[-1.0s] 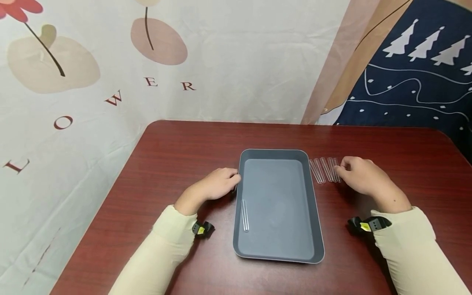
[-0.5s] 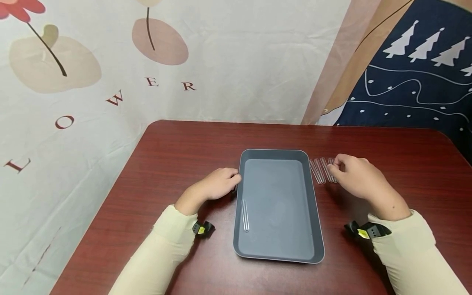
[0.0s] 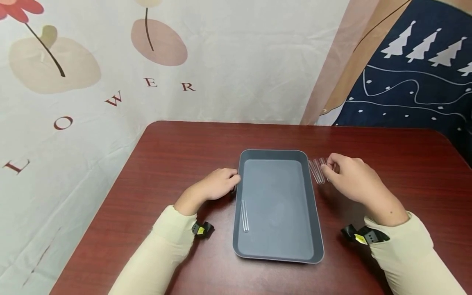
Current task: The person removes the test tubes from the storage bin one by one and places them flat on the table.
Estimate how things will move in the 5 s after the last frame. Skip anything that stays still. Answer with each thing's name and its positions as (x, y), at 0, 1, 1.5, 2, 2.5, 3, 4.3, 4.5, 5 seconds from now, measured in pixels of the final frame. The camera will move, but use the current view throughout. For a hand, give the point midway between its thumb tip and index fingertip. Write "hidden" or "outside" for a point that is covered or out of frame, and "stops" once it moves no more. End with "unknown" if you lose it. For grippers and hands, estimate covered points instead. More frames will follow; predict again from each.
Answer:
right hand: (320, 171) (298, 178) (282, 187) (266, 193) (247, 198) (242, 202) (240, 212) stops

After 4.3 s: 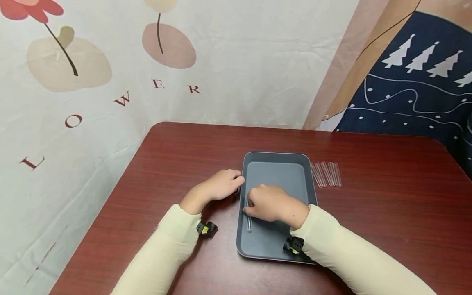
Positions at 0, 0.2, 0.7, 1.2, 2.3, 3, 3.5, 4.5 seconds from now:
clear glass test tube: (249, 216) (251, 215) (255, 214) (259, 211) (275, 200) (298, 192) (314, 192) (338, 179)
right hand: (244, 212) (245, 212) (247, 212) (251, 208) (267, 197) (290, 188) (305, 187) (331, 175)

